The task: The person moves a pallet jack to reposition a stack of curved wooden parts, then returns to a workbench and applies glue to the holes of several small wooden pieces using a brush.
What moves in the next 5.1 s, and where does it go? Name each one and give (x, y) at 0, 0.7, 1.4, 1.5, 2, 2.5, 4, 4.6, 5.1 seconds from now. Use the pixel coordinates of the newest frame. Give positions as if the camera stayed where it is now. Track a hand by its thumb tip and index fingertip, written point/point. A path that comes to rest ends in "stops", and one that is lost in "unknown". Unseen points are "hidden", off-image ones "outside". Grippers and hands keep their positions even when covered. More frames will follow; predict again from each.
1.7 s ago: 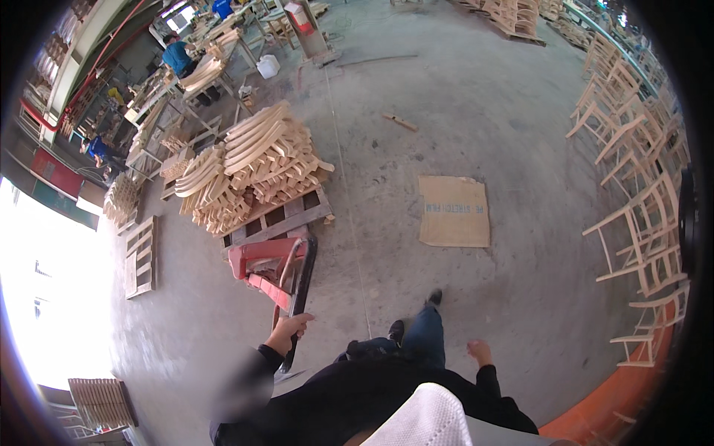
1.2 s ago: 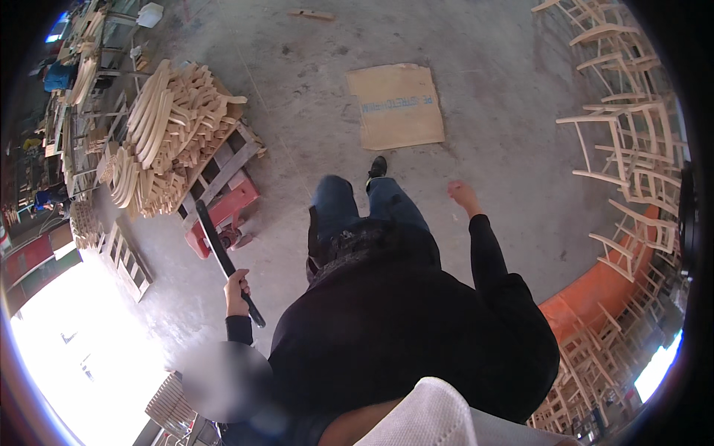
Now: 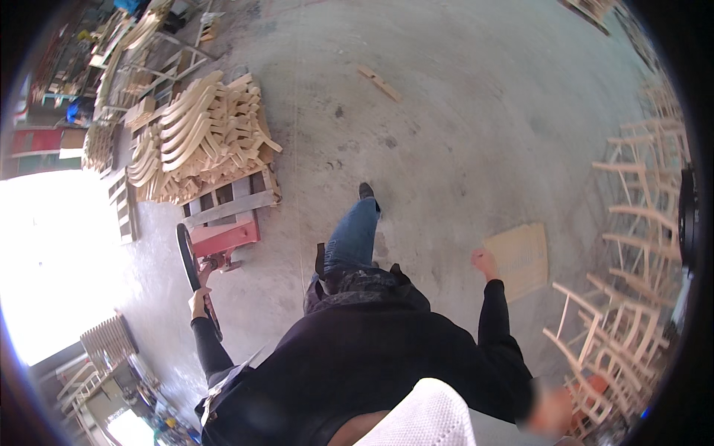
red pallet jack: (221, 242) (212, 209) (208, 184) (212, 181) (236, 185) (245, 144) (182, 129) (191, 126) (231, 152)
pallet stacked with curved wooden parts: (204, 143) (203, 114) (200, 108) (201, 107) (207, 115) (205, 87) (157, 123) (174, 123) (206, 145)
left hand: (207, 289)/(204, 295) (221, 287)/(220, 292) (226, 262)/(221, 263) (226, 259)/(222, 260) (225, 234)/(225, 237) (224, 171)/(228, 173) (265, 108)/(264, 118) (225, 173)/(227, 171) (176, 237)/(173, 239)
right hand: (471, 254)/(472, 252) (468, 99)/(470, 100) (438, 131)/(441, 133) (445, 125)/(448, 128) (497, 42)/(496, 43) (496, 32)/(495, 33) (260, 72)/(253, 70) (240, 86)/(241, 77) (193, 105)/(191, 100)

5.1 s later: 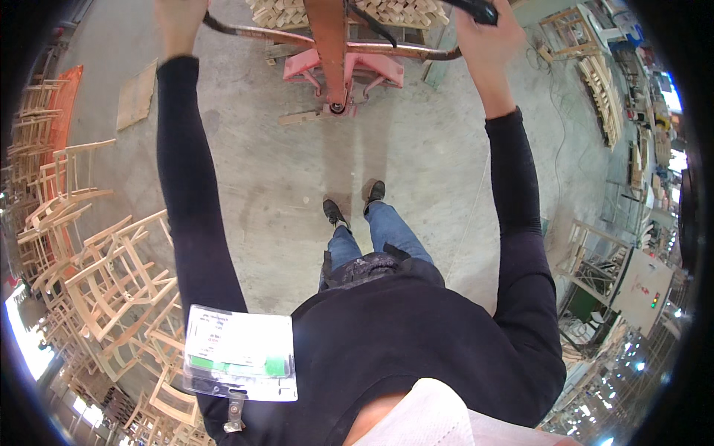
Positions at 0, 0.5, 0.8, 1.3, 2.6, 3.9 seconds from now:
red pallet jack: (337, 69) (342, 9) outside outside outside outside
pallet stacked with curved wooden parts: (363, 16) outside outside outside outside outside
left hand: outside outside outside outside/(176, 12) (76, 41)/(76, 46) unknown

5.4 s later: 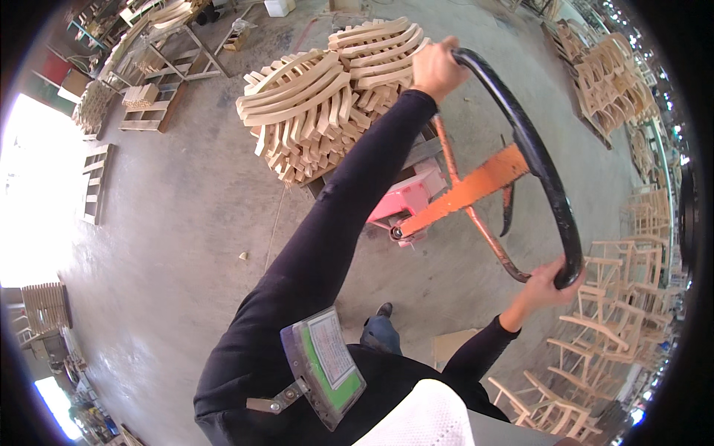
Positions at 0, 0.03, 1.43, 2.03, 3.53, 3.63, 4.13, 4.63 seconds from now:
red pallet jack: (407, 203) (412, 201) (463, 147) (470, 151) (469, 135) (471, 137) (485, 145) (481, 149)
pallet stacked with curved wooden parts: (335, 103) (339, 102) (378, 108) (402, 123) (411, 113) (415, 116) (429, 114) (411, 130)
left hand: (462, 63)/(456, 53) (468, 67)/(463, 58) (506, 116)/(503, 117) (533, 169)/(533, 173) (524, 202)/(525, 212) (527, 204)/(529, 214) (544, 195)/(546, 205) (543, 154)/(540, 160)
right hand: (567, 251)/(576, 252) (570, 250)/(577, 252) (550, 105)/(546, 112) (542, 90)/(539, 93) (551, 148)/(550, 149) (554, 149)/(553, 150) (565, 137)/(563, 137) (567, 130)/(573, 121)

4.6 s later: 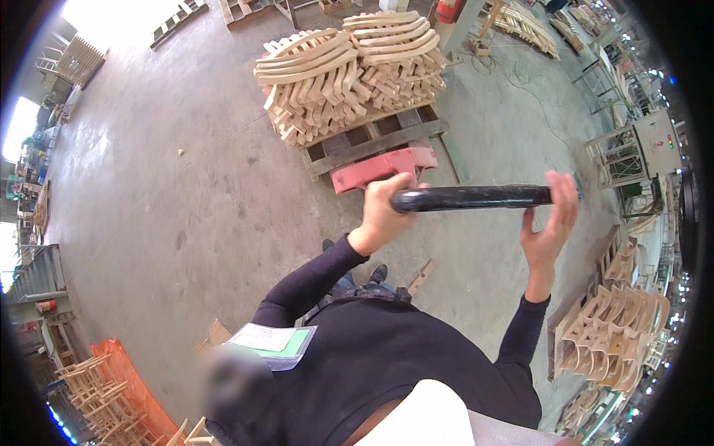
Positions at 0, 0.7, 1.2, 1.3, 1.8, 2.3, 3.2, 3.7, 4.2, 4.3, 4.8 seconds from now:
red pallet jack: (385, 169) (369, 167) (383, 172) (386, 171) (385, 169) (381, 161) (370, 161) (383, 160) stops
left hand: (424, 190)/(410, 196) (383, 168)/(377, 144) (273, 259)/(270, 257) (267, 262)/(265, 263) (281, 233)/(281, 233) (274, 243)/(274, 245) (250, 250)/(250, 253) (215, 211)/(215, 214) (181, 142)/(183, 141) (182, 145)/(184, 145) (182, 75)/(183, 76)
right hand: (535, 204)/(551, 176) (509, 127)/(517, 103) (525, 121)/(527, 104) (524, 118)/(526, 102) (520, 112)/(525, 98) (511, 118)/(524, 107) (520, 128)/(548, 121) (435, 237)/(450, 248) (291, 49)/(296, 49) (288, 37)/(292, 36) (243, 103)/(243, 107)

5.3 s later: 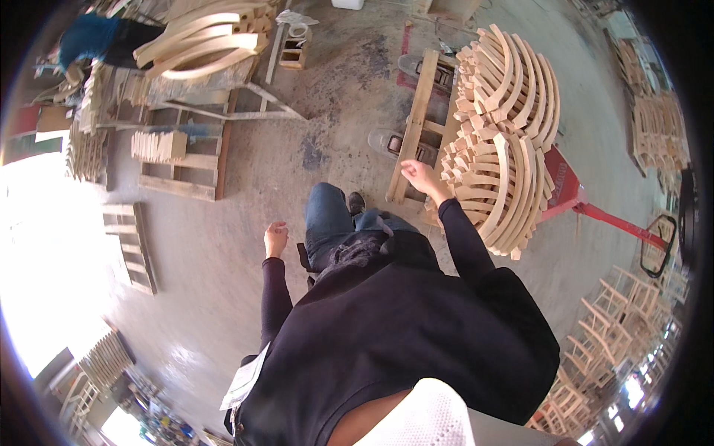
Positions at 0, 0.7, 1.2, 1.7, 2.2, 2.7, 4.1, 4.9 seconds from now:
left hand: (285, 230)/(284, 223) (266, 128)/(268, 127) (261, 172)/(263, 172) (261, 160)/(263, 160) (260, 162)/(262, 164) (285, 124)/(287, 125) outside outside
right hand: (403, 171)/(404, 165) (428, 151)/(430, 154) (392, 41)/(393, 42) (373, 67)/(377, 67) (366, 53)/(369, 52) (426, 106)/(430, 108) outside outside

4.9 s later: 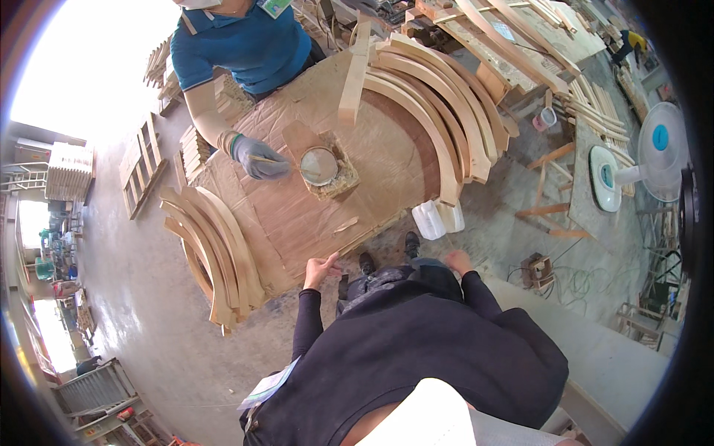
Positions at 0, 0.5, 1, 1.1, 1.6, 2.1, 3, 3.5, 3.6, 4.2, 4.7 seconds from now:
right hand: (445, 254)/(448, 259) (437, 245)/(438, 246) (437, 248)/(437, 248) (435, 249)/(436, 249) stops

